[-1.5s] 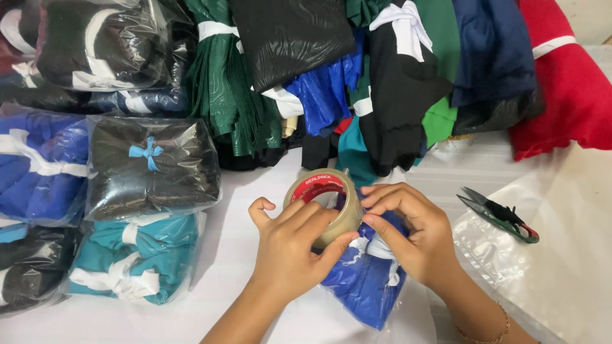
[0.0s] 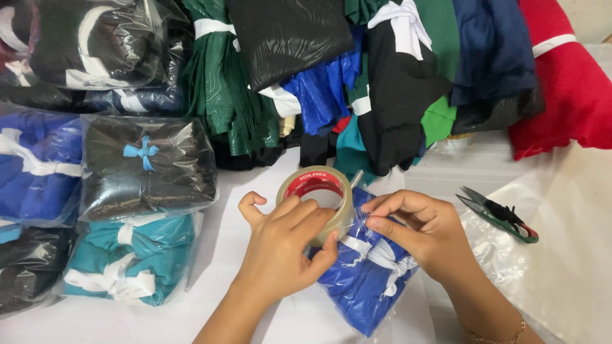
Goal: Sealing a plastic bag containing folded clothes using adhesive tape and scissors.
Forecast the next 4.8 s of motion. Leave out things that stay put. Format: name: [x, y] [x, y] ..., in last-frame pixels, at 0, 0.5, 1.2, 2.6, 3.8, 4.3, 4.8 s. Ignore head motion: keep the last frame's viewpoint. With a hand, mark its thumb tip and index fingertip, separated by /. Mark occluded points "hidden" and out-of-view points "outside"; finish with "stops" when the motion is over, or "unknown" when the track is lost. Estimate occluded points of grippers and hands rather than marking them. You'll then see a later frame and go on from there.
roll of clear tape with red core: [315, 203] [312, 201] [314, 199] [265, 169] [276, 180] stops
clear bag of blue clothes with white tie: [365, 268] [365, 268] [365, 268] [365, 268] [380, 286] [362, 227] [354, 226]
left hand: [331, 230]/[327, 229] [331, 228]/[326, 226] [330, 226]/[329, 223] [288, 195]/[294, 181] [382, 287]/[366, 202] [341, 249]/[380, 220] [389, 251]/[395, 216]
right hand: [369, 224]/[373, 221] [371, 226]/[373, 222] [373, 224]/[376, 224] [396, 213]/[397, 215] [403, 208]/[456, 147] [399, 236]/[472, 148] [399, 252]/[475, 164]

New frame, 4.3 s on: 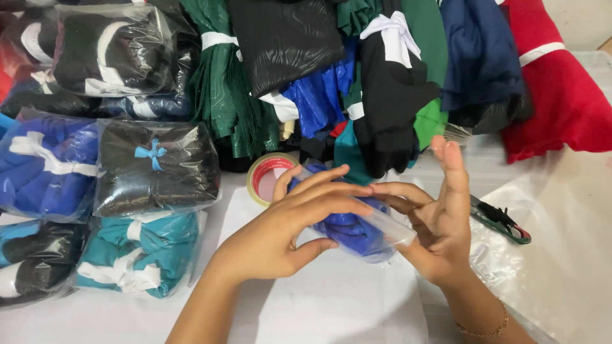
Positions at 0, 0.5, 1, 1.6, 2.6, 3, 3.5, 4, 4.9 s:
clear bag of blue clothes with white tie: [346, 218] [339, 218] [356, 256] [358, 258] [356, 256] [357, 260] [357, 262] [358, 263] [365, 265]
left hand: [333, 244]/[367, 215] [375, 244]/[381, 211] [349, 212]/[364, 178] [334, 220]/[374, 207] [354, 233]/[357, 235] [344, 236]/[362, 240] [343, 240]/[360, 243] [364, 259]/[360, 247] [358, 256]/[378, 256]
right hand: [387, 231]/[453, 149] [387, 247]/[457, 163] [378, 242]/[439, 162] [379, 242]/[437, 164] [418, 299]/[410, 284] [384, 282]/[394, 286] [379, 265]/[392, 271] [379, 261]/[393, 268] [376, 257]/[403, 267]

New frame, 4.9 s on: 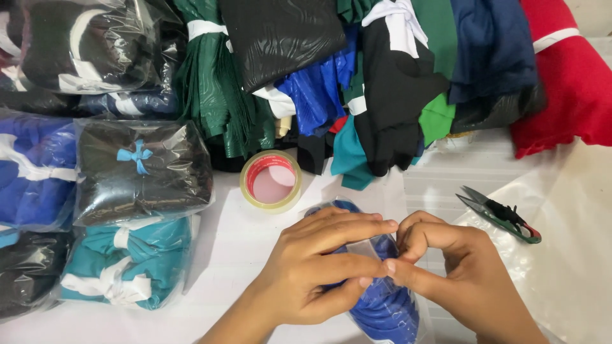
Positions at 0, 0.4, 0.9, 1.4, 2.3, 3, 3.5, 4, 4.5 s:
clear bag of blue clothes with white tie: [373, 279] [370, 279] [369, 281] [366, 278] [364, 278] [361, 278] [354, 283] [356, 270] [359, 217]
left hand: [365, 269]/[388, 269] [360, 267]/[376, 263] [360, 273]/[378, 249] [352, 261]/[358, 217] [362, 264]/[355, 208] [365, 295]/[337, 203] [312, 269]/[327, 202] [290, 246]/[325, 177] [300, 237]/[331, 175]
right hand: [383, 265]/[412, 277] [389, 255]/[391, 231] [392, 286]/[390, 172] [368, 265]/[355, 194] [376, 243]/[353, 194] [368, 257]/[354, 193] [430, 215]/[359, 189] [381, 298]/[353, 218] [346, 284]/[344, 210]

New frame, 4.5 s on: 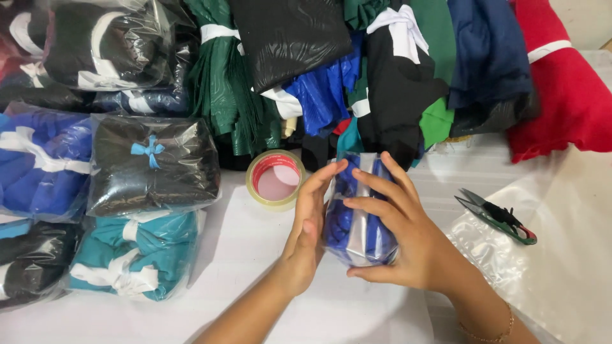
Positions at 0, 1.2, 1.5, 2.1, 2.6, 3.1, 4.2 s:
roll of clear tape with red core: [276, 180] [276, 180] [276, 180] [276, 180] [276, 180] [278, 178] [320, 182]
clear bag of blue clothes with white tie: [361, 210] [378, 171] [364, 185] [347, 207] [364, 216] [383, 212] [384, 215]
left hand: [306, 224]/[334, 170] [323, 251]/[329, 186] [351, 243]/[349, 225] [358, 251]/[348, 245] [359, 241]/[320, 210] [312, 206]/[293, 168] [335, 223]/[324, 188]
right hand: [347, 276]/[347, 204] [418, 174]/[406, 163] [401, 179]/[389, 154] [407, 235]/[393, 188] [367, 262]/[370, 231] [418, 231]/[405, 229] [343, 265]/[337, 260]

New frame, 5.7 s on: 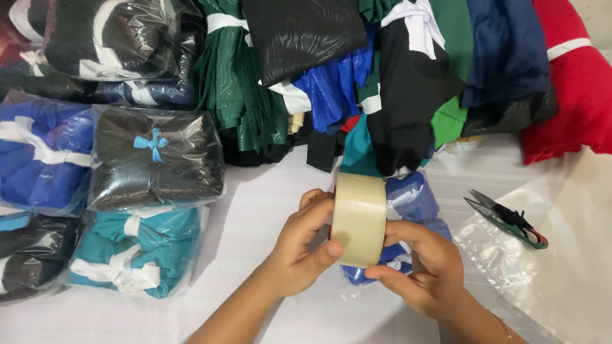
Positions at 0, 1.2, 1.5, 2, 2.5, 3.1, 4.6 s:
roll of clear tape with red core: [359, 220] [344, 198] [343, 198] [344, 202] [345, 201] [342, 201] [349, 204]
left hand: [336, 245]/[356, 223] [360, 234]/[358, 232] [358, 233]/[357, 234] [360, 237]/[358, 236] [362, 236]/[358, 238] [360, 233]/[354, 235] [364, 239]/[365, 232]
right hand: [368, 274]/[379, 236] [390, 221]/[393, 216] [388, 219]/[393, 213] [391, 222]/[388, 219] [388, 223]/[401, 211] [386, 218]/[388, 213] [396, 216]/[400, 212]

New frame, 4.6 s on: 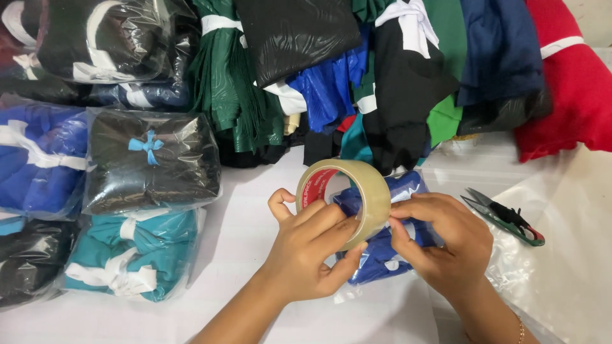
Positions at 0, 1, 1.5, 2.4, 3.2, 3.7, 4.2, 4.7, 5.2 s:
roll of clear tape with red core: [343, 204] [338, 200] [339, 205] [338, 210] [353, 217] [351, 213] [342, 207] [343, 209] [338, 211]
left hand: [359, 239]/[360, 232] [358, 236]/[352, 229] [359, 240]/[358, 233] [356, 246]/[361, 236] [365, 262]/[358, 256] [365, 258]/[353, 251] [360, 246]/[351, 243] [362, 245]/[357, 243] [356, 248]/[359, 240]
right hand: [392, 215]/[395, 212] [392, 223]/[395, 212] [391, 221]/[390, 221] [394, 221]/[389, 226] [406, 242]/[409, 238] [400, 240]/[408, 225] [384, 235]/[392, 224] [390, 231]/[396, 228] [392, 227]/[390, 231]

